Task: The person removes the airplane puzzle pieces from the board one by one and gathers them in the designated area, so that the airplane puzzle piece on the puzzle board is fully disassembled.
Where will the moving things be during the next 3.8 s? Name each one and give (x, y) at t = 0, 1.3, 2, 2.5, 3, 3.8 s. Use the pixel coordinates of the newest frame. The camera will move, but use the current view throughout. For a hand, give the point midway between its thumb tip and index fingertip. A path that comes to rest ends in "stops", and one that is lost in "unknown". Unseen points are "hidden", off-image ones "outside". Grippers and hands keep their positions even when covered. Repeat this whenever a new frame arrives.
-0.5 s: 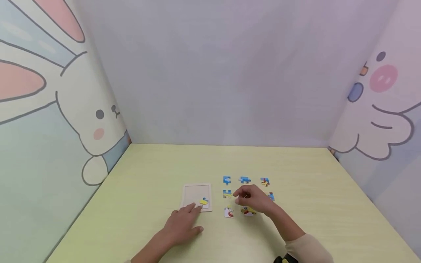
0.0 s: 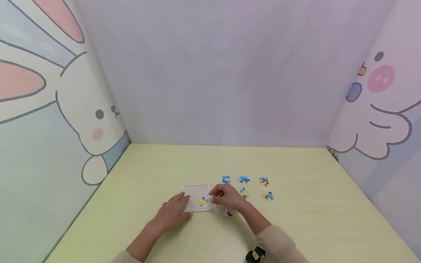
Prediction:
yellow, blue and white corner puzzle piece: (203, 202) (203, 202) (201, 200) (202, 199) (211, 199) (247, 200)
right hand: (210, 201) (202, 205) (203, 200) (204, 199) (213, 199) (250, 199)

